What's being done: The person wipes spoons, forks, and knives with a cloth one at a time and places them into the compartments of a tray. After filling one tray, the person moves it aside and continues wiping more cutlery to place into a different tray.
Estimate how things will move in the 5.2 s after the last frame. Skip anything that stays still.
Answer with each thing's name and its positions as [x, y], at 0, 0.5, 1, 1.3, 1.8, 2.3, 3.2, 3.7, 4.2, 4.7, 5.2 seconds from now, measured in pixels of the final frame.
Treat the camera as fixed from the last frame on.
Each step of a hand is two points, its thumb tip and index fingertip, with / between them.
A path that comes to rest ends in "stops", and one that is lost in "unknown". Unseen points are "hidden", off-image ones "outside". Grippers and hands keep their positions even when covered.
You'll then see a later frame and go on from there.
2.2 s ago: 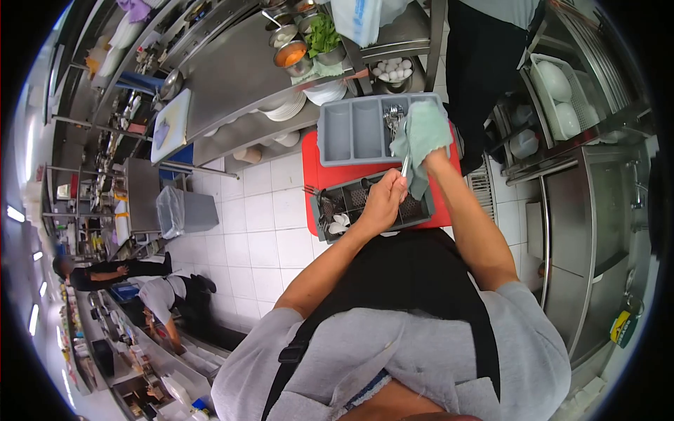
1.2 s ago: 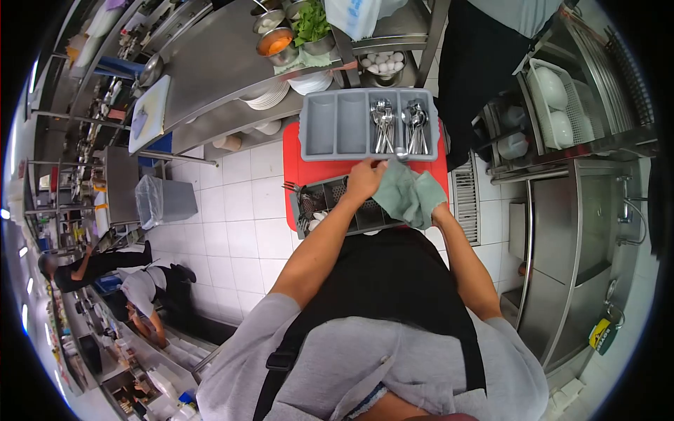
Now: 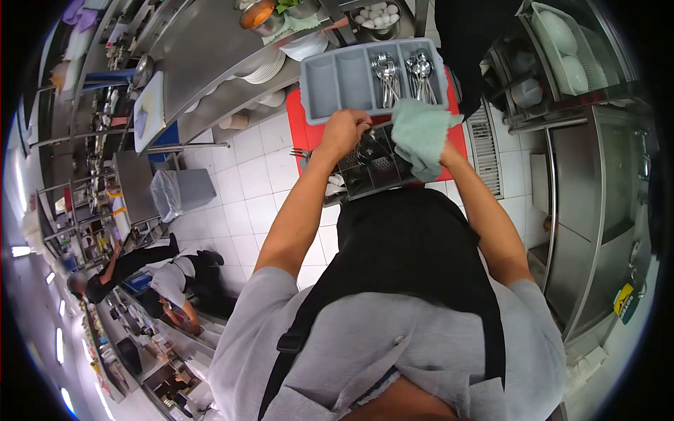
green cloth: [421, 135] [406, 128] [417, 112] [399, 139] [407, 163] [414, 145] [414, 147] [396, 128] [404, 124] [401, 150] [417, 137]
steel spoon: [379, 126] [392, 101] [392, 143] [402, 160] [390, 131] hidden hidden hidden hidden hidden hidden
steel spoon: hidden hidden hidden hidden hidden [363, 163] [364, 130] [380, 144] [399, 143] [375, 132] [420, 83]
left hand: [368, 125]/[368, 119] [386, 148]/[386, 155] [393, 164]/[397, 182] [399, 166]/[397, 184] [371, 122]/[368, 120] [367, 179]/[360, 169] [354, 133]/[353, 133] [378, 151]/[386, 163] [399, 155]/[402, 170] [362, 119]/[359, 120] [380, 171]/[376, 165]
right hand: [407, 139]/[403, 127] [404, 107]/[395, 103] [403, 97]/[399, 90] [384, 129]/[382, 138] [406, 150]/[400, 154] [416, 116]/[412, 121] [408, 149]/[405, 142] [393, 109]/[387, 103] [394, 106]/[390, 107] [394, 155]/[389, 147] [421, 106]/[416, 104]

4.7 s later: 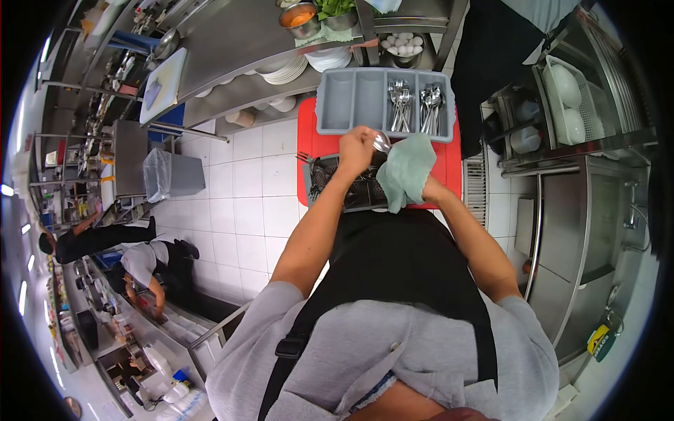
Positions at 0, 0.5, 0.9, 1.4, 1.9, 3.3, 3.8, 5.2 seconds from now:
green cloth: [406, 169] [419, 162] [427, 176] [425, 169] [414, 152] [416, 168] [416, 175] [408, 142]
steel spoon: [385, 148] [432, 112] hidden hidden hidden hidden hidden hidden
steel spoon: hidden [372, 174] [361, 174] [378, 148] [414, 127] [426, 132] hidden hidden
steel spoon: hidden hidden hidden hidden hidden hidden [365, 165] [403, 162]
left hand: [376, 134]/[373, 134] [382, 186]/[378, 181] [355, 168]/[348, 165] [367, 148]/[367, 145] [388, 165]/[388, 172] [370, 159]/[367, 158] [362, 158]/[356, 151] [399, 169]/[401, 178]
right hand: [400, 173]/[396, 165] [429, 134]/[424, 132] [444, 174]/[438, 172] [422, 168]/[419, 159] [419, 132]/[411, 128] [425, 146]/[422, 144] [423, 175]/[417, 175] [413, 119]/[405, 120]

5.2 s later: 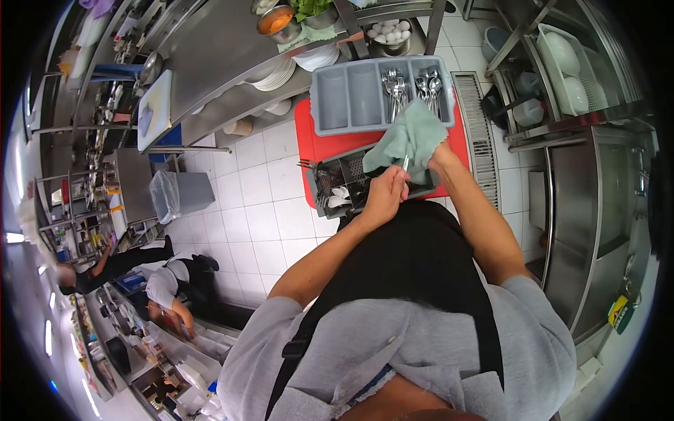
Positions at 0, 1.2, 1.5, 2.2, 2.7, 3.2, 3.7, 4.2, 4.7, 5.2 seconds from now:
green cloth: [410, 140] [425, 159] [432, 168] [417, 155] [413, 154] [403, 162] [415, 172] [422, 159] [438, 158] [405, 156]
steel spoon: [406, 162] [433, 118] hidden hidden hidden hidden hidden hidden hidden hidden
steel spoon: hidden [374, 174] [365, 176] [384, 146] [393, 181] [396, 162] [401, 149] hidden hidden hidden
pair of steel spoons: hidden hidden hidden hidden hidden hidden hidden [372, 170] [374, 159] [375, 146]
left hand: [404, 170]/[407, 179] [380, 180]/[381, 179] [355, 177]/[353, 176] [384, 152]/[385, 146] [391, 172]/[397, 181] [392, 179]/[393, 191] [386, 138]/[380, 134] [365, 177]/[363, 174] [363, 169]/[361, 161] [368, 149]/[370, 146]
right hand: [411, 115]/[404, 117] [431, 129]/[427, 131] [449, 159]/[442, 156] [411, 160]/[408, 150] [411, 137]/[405, 134] [391, 157]/[387, 160] [418, 172]/[412, 163] [438, 136]/[433, 134] [453, 152]/[442, 141] [390, 157]/[385, 148]

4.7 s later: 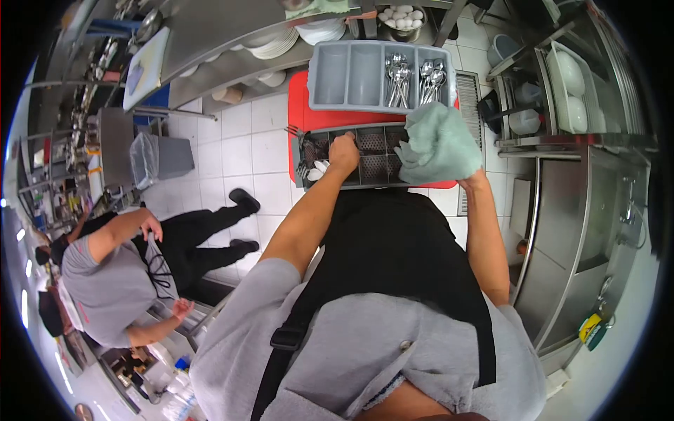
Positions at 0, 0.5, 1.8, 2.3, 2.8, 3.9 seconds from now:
green cloth: [438, 145] [401, 140] [419, 105] [433, 95] [418, 108] [411, 176]
pair of steel spoons: [368, 138] [372, 125] [376, 96] [391, 130] [395, 125] [404, 138]
left hand: [355, 147]/[354, 140] [365, 126]/[367, 124] [368, 110]/[367, 108] [397, 133]/[397, 125] [388, 136]/[391, 141] [389, 127]/[387, 126]
right hand: [455, 141]/[444, 129] [385, 138]/[381, 129] [423, 89]/[421, 75] [422, 99]/[424, 80] [411, 94]/[412, 78] [417, 163]/[412, 160]

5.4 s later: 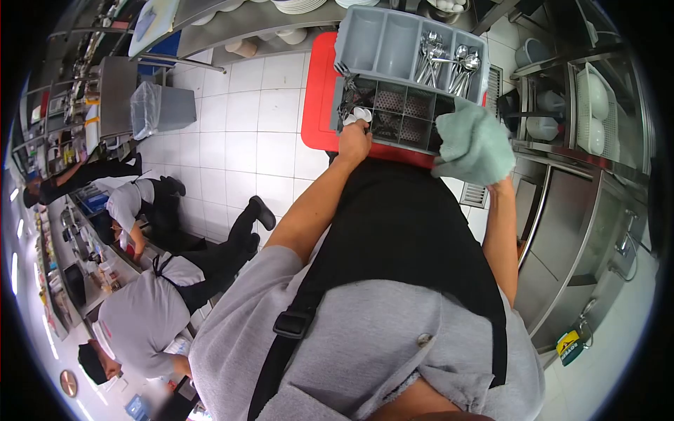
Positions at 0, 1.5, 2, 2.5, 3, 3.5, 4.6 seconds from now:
green cloth: [473, 144] [431, 126] [453, 135] [435, 124] [434, 132] [452, 156] [466, 178]
steel spoon: hidden [428, 107] [460, 57] [460, 57] [460, 57] [468, 59] hidden
small steel teaspoon: hidden hidden [396, 68] [406, 108] [402, 81] [400, 50] [400, 50]
left hand: [370, 134]/[366, 129] [416, 136]/[416, 146] [390, 76]/[393, 85] [403, 108]/[404, 111] [405, 90]/[411, 94] [445, 68]/[442, 67] [395, 130]/[393, 135]
right hand: [462, 149]/[469, 125] [427, 119]/[424, 115] [462, 130]/[458, 125] [422, 121]/[418, 111] [424, 140]/[420, 129] [447, 174]/[442, 158] [463, 200]/[464, 178]

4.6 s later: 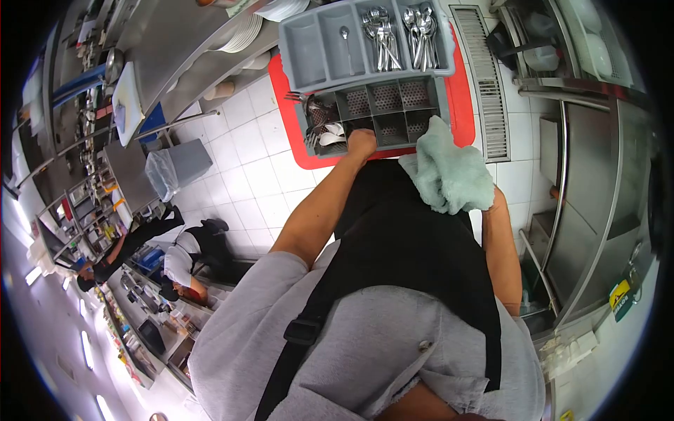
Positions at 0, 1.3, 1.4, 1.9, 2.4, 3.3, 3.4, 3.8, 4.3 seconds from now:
green cloth: [449, 171] [425, 120] [426, 120] [429, 122] [421, 117] [429, 118] [438, 122] [418, 131] [410, 108]
bunch of small steel spoons: hidden [398, 120] [397, 107] [386, 119] [384, 112] [380, 121] [381, 120] [388, 133] hidden
left hand: [371, 133]/[372, 136] [396, 134]/[392, 138] [394, 128]/[389, 133] [389, 130]/[387, 169] [391, 133]/[404, 144] [383, 144]/[386, 150] [376, 145]/[373, 143] [393, 143]/[385, 149] [391, 125]/[392, 113]
right hand: [450, 196]/[447, 171] [418, 107]/[416, 95] [425, 100]/[421, 88] [425, 112]/[415, 100] [400, 111]/[395, 101] [418, 100]/[419, 77] [422, 102]/[420, 79] [409, 114]/[403, 100] [399, 104]/[389, 99]

